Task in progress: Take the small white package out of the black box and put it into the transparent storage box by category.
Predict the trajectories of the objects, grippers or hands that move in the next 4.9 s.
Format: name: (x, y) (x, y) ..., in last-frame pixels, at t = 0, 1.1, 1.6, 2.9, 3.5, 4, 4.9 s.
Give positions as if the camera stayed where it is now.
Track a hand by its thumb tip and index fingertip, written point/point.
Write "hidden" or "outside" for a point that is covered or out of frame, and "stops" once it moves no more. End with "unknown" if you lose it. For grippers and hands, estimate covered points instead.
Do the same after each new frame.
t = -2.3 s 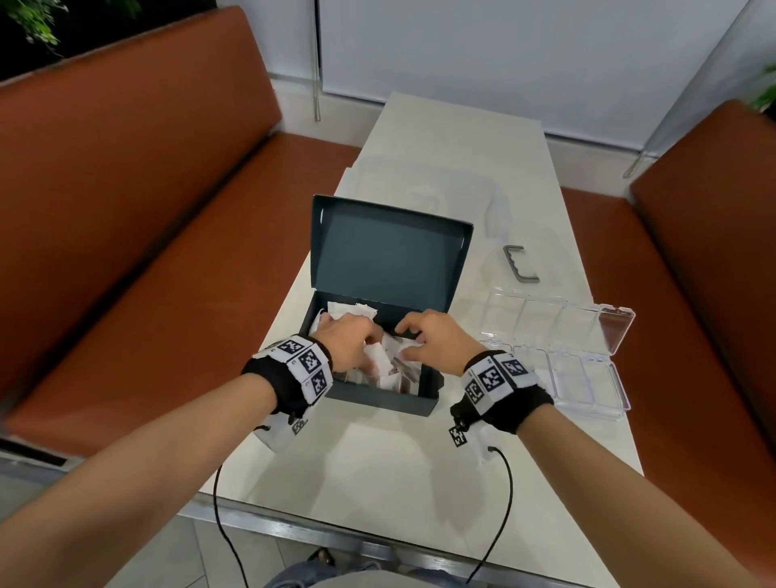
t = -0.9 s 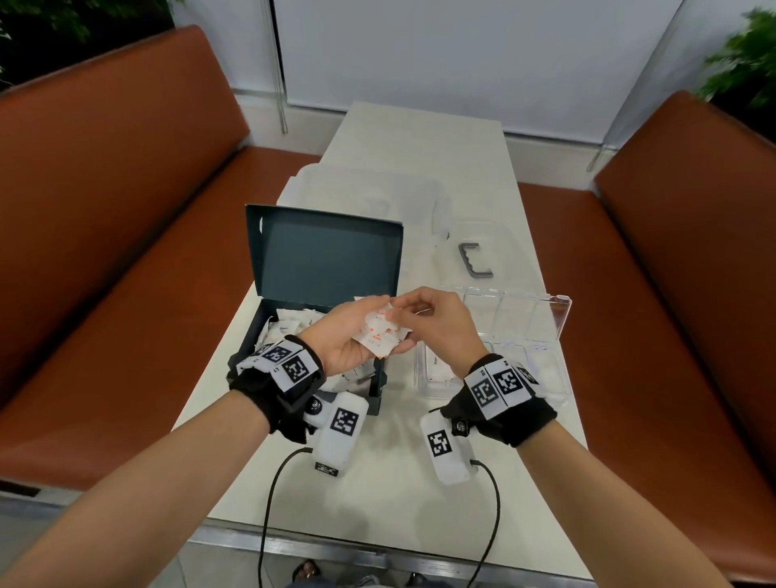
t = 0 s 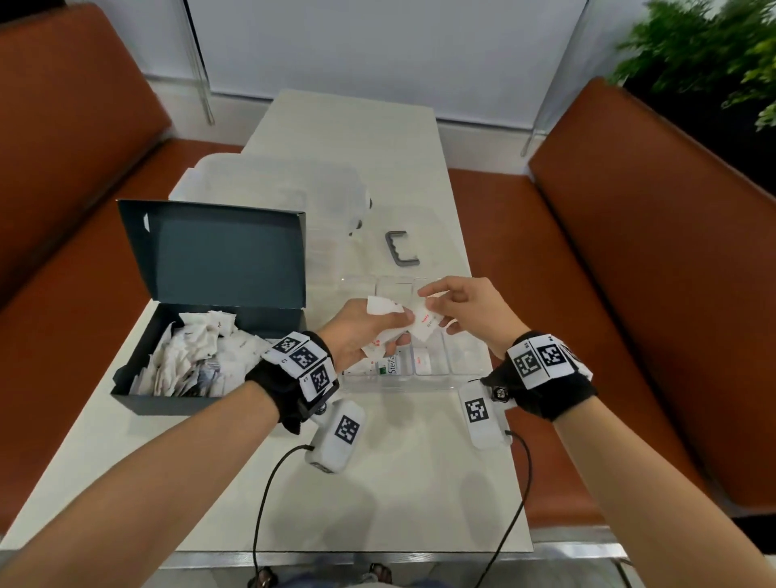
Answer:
bunch of white packets with orange print: (383, 320) (356, 335) (359, 332) (362, 330) (370, 334) (367, 333) (362, 340)
white packet with orange print: hidden hidden hidden (403, 328) (397, 319) (390, 320) (390, 318)
left hand: (411, 318)/(409, 317) (380, 318)/(378, 322) (361, 297)/(384, 313) (370, 310)/(378, 315) (379, 317)/(386, 314) (375, 314)/(382, 312) (386, 313)/(388, 310)
right hand: (430, 299)/(421, 297) (421, 358)/(427, 347) (360, 324)/(375, 308) (412, 328)/(415, 318) (405, 325)/(413, 318) (405, 322)/(411, 317) (406, 320)/(404, 312)

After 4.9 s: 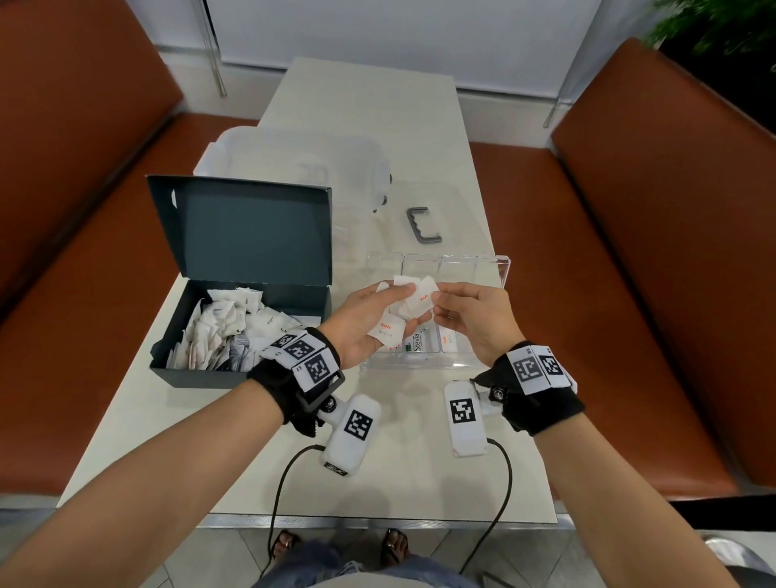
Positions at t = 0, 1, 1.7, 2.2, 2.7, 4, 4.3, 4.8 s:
white packet with orange print: (420, 296) hidden hidden (449, 339) (449, 339) hidden hidden hidden
white packet with orange print: hidden hidden hidden hidden (425, 284) (416, 310) (408, 322) (407, 314)
left hand: (416, 291)/(417, 287) (410, 298)/(409, 296) (392, 269)/(415, 296) (391, 278)/(412, 296) (387, 286)/(405, 290) (394, 301)/(401, 296) (405, 305)/(416, 307) (396, 297)/(409, 304)
right hand: (435, 298)/(433, 290) (454, 328)/(455, 317) (444, 341)/(447, 329) (419, 287)/(420, 285) (427, 294)/(420, 288) (426, 301)/(424, 303) (417, 314)/(419, 300) (415, 303)/(419, 301)

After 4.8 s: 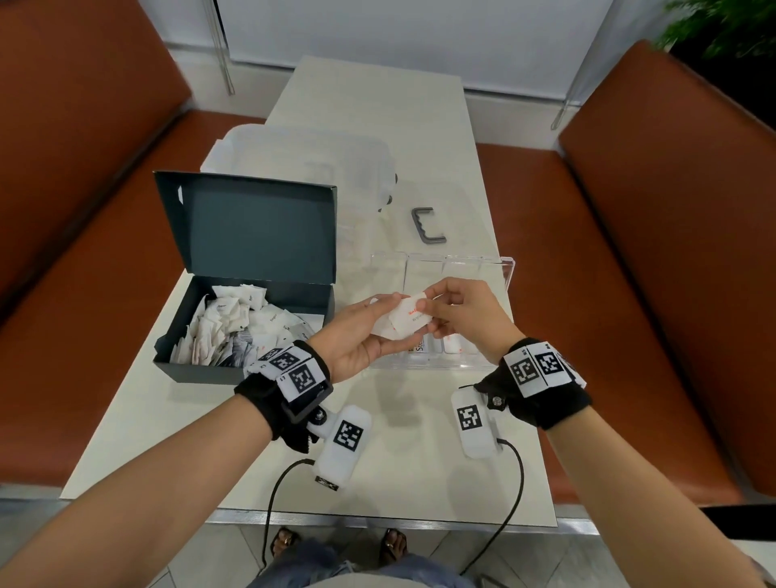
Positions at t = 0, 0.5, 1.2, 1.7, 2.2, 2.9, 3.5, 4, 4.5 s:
bunch of white packets with orange print: (401, 318) (398, 313) (393, 310) (396, 305) (406, 303) (396, 311) (395, 313) (407, 302) (435, 278)
white packet with orange print: (410, 314) (409, 308) (420, 298) (424, 298) (460, 326) (453, 335) stops
left hand: (400, 296)/(412, 304) (402, 296)/(412, 296) (401, 292)/(413, 296) (417, 302)/(415, 293) (427, 292)/(428, 292) (407, 285)/(414, 294) (403, 282)/(412, 295) (411, 307)/(424, 295) (420, 278)/(421, 274)
right hand: (418, 303)/(422, 301) (422, 298)/(424, 299) (431, 297)/(429, 292) (440, 296)/(437, 292) (469, 316)/(467, 312) (453, 332)/(448, 319) (446, 347)/(446, 328) (425, 296)/(428, 277) (448, 274)/(448, 269)

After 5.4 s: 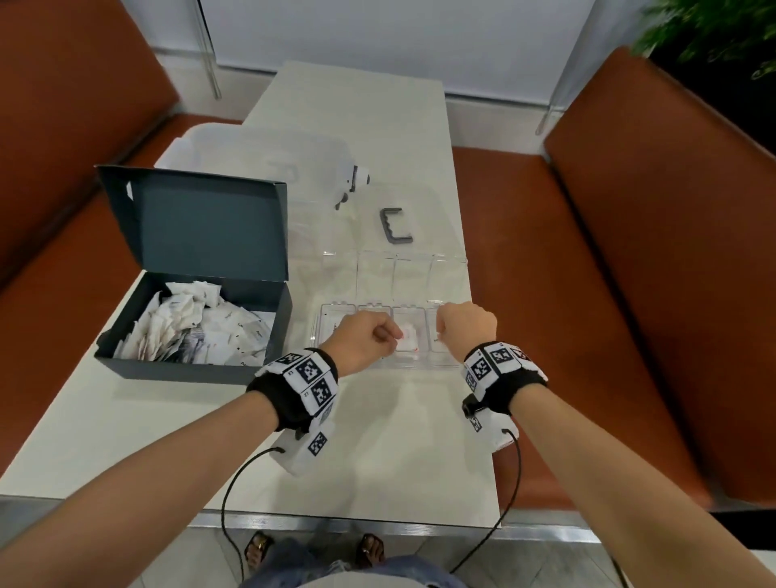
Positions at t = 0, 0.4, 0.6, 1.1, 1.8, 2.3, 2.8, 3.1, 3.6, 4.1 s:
left hand: (392, 346)/(400, 340) (389, 346)/(400, 346) (390, 345)/(399, 346) (372, 330)/(385, 322) (187, 351)/(206, 319) (190, 354)/(207, 325) (168, 358)/(196, 318) (176, 344)/(207, 322) (179, 354)/(206, 336) (180, 299)/(172, 283)
right hand: (448, 326)/(444, 323) (449, 330)/(441, 329) (444, 328)/(441, 329) (412, 269)/(406, 274) (234, 365)/(231, 321) (219, 364)/(230, 338) (224, 364)/(226, 330) (221, 363)/(223, 330) (217, 362)/(222, 331) (220, 334)/(235, 311)

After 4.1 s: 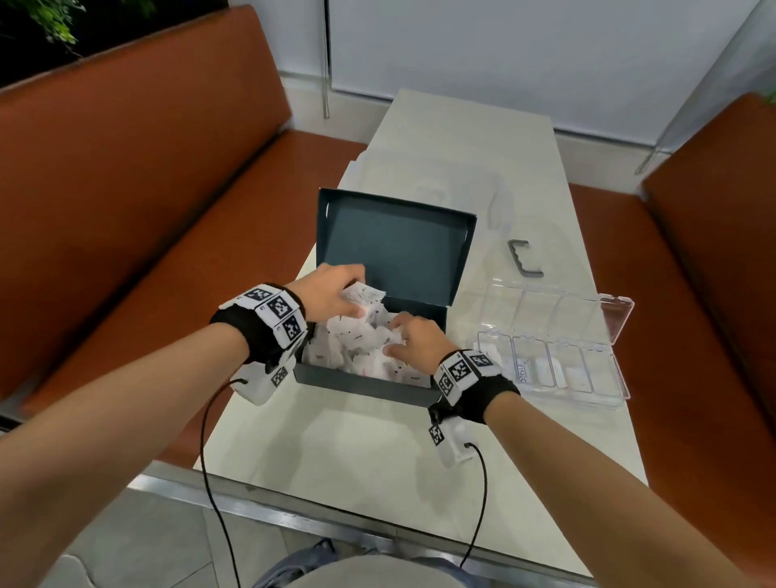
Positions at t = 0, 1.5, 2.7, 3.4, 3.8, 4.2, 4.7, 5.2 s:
bunch of white Stevia packets: (361, 297) (413, 315) (546, 326) (503, 323) (488, 328) (492, 330) (499, 315) (491, 306)
white Stevia packet: hidden hidden (598, 330) (532, 373) (523, 374) (543, 374) stops
white Stevia packet: hidden hidden hidden hidden hidden hidden (553, 321) (535, 340)
left hand: (364, 312)/(357, 296) (424, 284)/(449, 297) (580, 322)/(572, 317) (535, 331)/(524, 317) (510, 302)/(510, 313) (493, 295)/(513, 314) (499, 290)/(516, 298) (516, 305)/(515, 306)
right hand: (383, 348)/(390, 327) (412, 314)/(420, 281) (606, 326)/(609, 319) (526, 362)/(530, 351) (532, 366)/(525, 360) (542, 314)/(539, 319) (545, 320)/(545, 319) (536, 329)/(536, 320)

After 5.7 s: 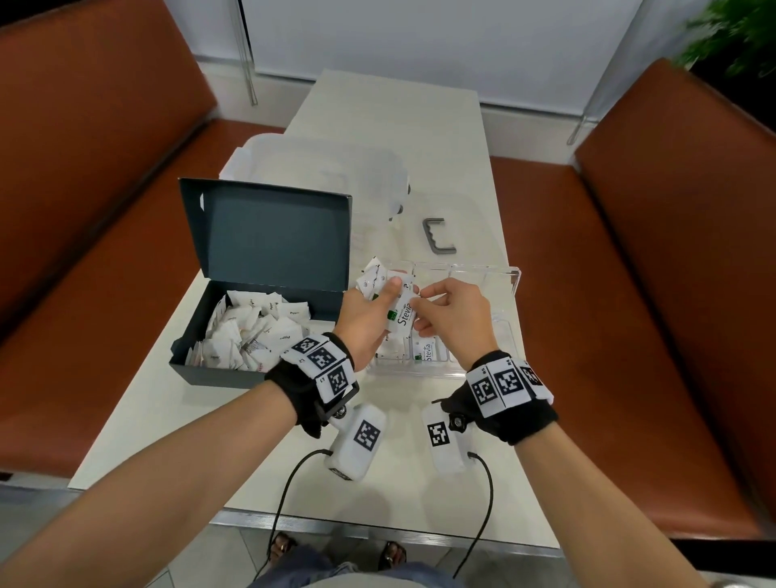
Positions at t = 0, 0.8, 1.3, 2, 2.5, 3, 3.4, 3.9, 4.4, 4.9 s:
bunch of white Stevia packets: (380, 289) (373, 297) (371, 298) (381, 299) (386, 303) (386, 292) (389, 296) (375, 290) (375, 296) (373, 296)
white Stevia packet: (403, 313) (429, 340) (424, 351) (424, 349) (424, 349) (424, 349) (424, 349) (424, 349) hidden hidden
white Stevia packet: hidden hidden hidden hidden (433, 296) (417, 314) (412, 316) (438, 304) (423, 353) (423, 353)
left hand: (398, 279)/(406, 280) (379, 286)/(386, 287) (376, 290)/(385, 291) (380, 287)/(399, 294) (389, 300)/(408, 295) (408, 293)/(417, 293) (411, 300)/(422, 300) (396, 290)/(409, 289) (394, 297)/(407, 296) (392, 296)/(405, 296)
right hand: (415, 299)/(421, 297) (433, 325)/(438, 318) (430, 338)/(427, 331) (429, 313)/(426, 316) (444, 286)/(442, 289) (425, 294)/(429, 284) (416, 290)/(425, 286) (445, 290)/(455, 289) (425, 333)/(428, 330) (433, 345)/(430, 341)

